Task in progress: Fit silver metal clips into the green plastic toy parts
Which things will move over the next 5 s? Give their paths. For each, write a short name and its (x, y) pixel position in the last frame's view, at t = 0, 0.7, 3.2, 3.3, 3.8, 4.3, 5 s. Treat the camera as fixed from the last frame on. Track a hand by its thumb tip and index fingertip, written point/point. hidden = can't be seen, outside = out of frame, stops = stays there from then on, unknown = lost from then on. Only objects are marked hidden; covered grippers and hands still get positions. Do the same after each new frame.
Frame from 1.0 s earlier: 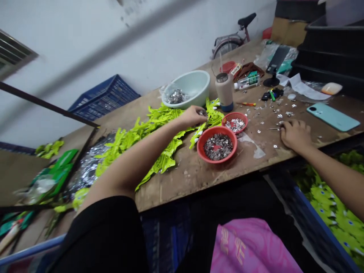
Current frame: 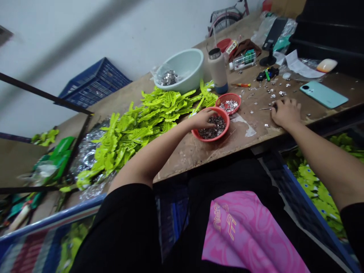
left hand: (214, 128)/(219, 116) (206, 123)/(212, 117) (188, 79)/(184, 77) (187, 78)/(183, 76) (184, 71)/(182, 74) (185, 68)/(184, 68) unknown

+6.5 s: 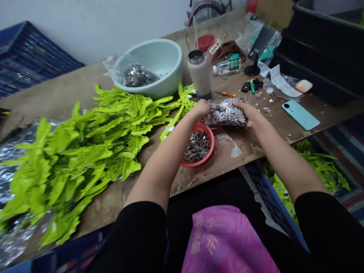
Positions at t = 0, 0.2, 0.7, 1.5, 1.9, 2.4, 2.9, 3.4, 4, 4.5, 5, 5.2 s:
clear bag of silver clips: (226, 114) (225, 113) (224, 110) (228, 111) (229, 114) (231, 114) (226, 111) (221, 80) (128, 42) (158, 78) hidden hidden
left hand: (212, 105)/(214, 108) (213, 107)/(213, 110) (211, 106)/(210, 112) (209, 107)/(207, 114) (216, 101)/(214, 107) (219, 96)/(216, 103) (227, 83)/(223, 90) (213, 34)/(213, 46) outside (177, 74)/(172, 68) (173, 134)/(170, 128) (176, 142)/(172, 126)
right hand: (230, 103)/(233, 102) (228, 102)/(230, 100) (225, 97)/(227, 97) (232, 97)/(231, 98) (232, 104)/(233, 103) (234, 104)/(233, 105) (236, 96)/(227, 105) unknown

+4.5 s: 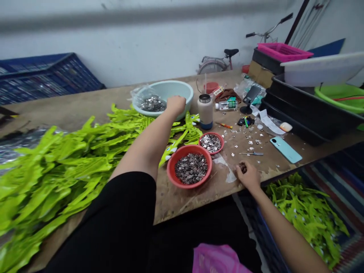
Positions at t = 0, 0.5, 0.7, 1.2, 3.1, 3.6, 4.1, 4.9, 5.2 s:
green plastic toy part: (171, 149) (171, 149) (171, 149) (174, 147) (156, 151) (162, 148) (170, 150) (162, 157) (160, 151)
small silver metal clip: hidden hidden hidden hidden (186, 165) (177, 155) (178, 156) (172, 156) hidden
left hand: (188, 107)/(185, 103) (175, 155)/(173, 149) (178, 163)/(175, 148) (173, 158)/(178, 146) (160, 147)/(160, 139) (178, 152)/(173, 143) (182, 160)/(178, 150) unknown
right hand: (237, 166)/(238, 166) (231, 162)/(229, 158) (233, 151)/(229, 147) (189, 167)/(187, 168) (186, 167)/(185, 169) (177, 156)/(175, 157) (172, 155)/(179, 156) (172, 152)/(182, 151) (251, 148)/(253, 146)

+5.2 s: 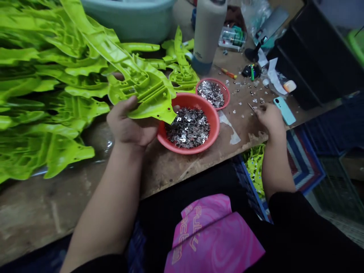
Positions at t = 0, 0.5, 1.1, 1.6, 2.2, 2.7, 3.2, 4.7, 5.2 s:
green plastic toy part: (139, 85) (143, 87) (145, 93) (143, 89) (149, 95) (147, 92) (174, 112) (167, 100) (165, 102)
thin metal pin: hidden hidden hidden hidden (229, 146) (234, 152) (220, 114) (204, 84) (172, 102)
left hand: (137, 94)/(128, 68) (138, 95)/(125, 63) (143, 101)/(131, 84) (141, 98)/(137, 77) (144, 99)/(147, 89) (140, 96)/(141, 91) (156, 124)/(172, 98) (166, 109)/(154, 90) (161, 94)/(155, 91)
right hand: (254, 107)/(256, 106) (242, 112)/(238, 107) (231, 119)/(228, 115) (226, 151)/(223, 140) (231, 151)/(224, 148) (235, 157)/(231, 157) (228, 118)/(222, 121) (207, 88)/(210, 92) (166, 102)/(186, 102)

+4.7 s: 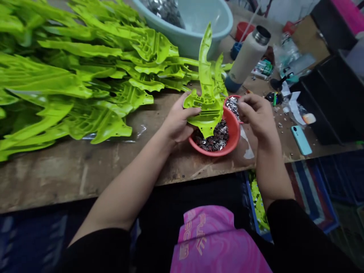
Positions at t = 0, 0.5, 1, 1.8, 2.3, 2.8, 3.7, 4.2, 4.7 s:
green plastic toy part: (206, 106) (204, 108) (205, 111) (196, 98) (244, 148) hidden hidden hidden hidden
green plastic toy part: hidden hidden hidden hidden hidden (134, 79) (205, 87) (263, 66) (160, 76)
thin metal pin: (237, 101) (208, 109) (204, 111) (190, 102) hidden hidden hidden hidden hidden
slim metal hand tool: hidden hidden hidden (267, 101) (251, 123) (242, 136) stops
left hand: (205, 113)/(197, 97) (207, 101)/(198, 98) unknown
right hand: (240, 104)/(239, 108) (205, 107)/(218, 111) (206, 112)/(218, 107) (255, 101)/(252, 118) (258, 159)/(254, 139) unknown

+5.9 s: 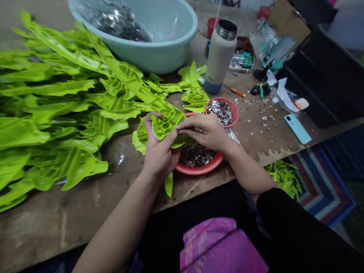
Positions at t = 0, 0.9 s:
right hand: (175, 133)/(171, 135) (178, 138)/(178, 130)

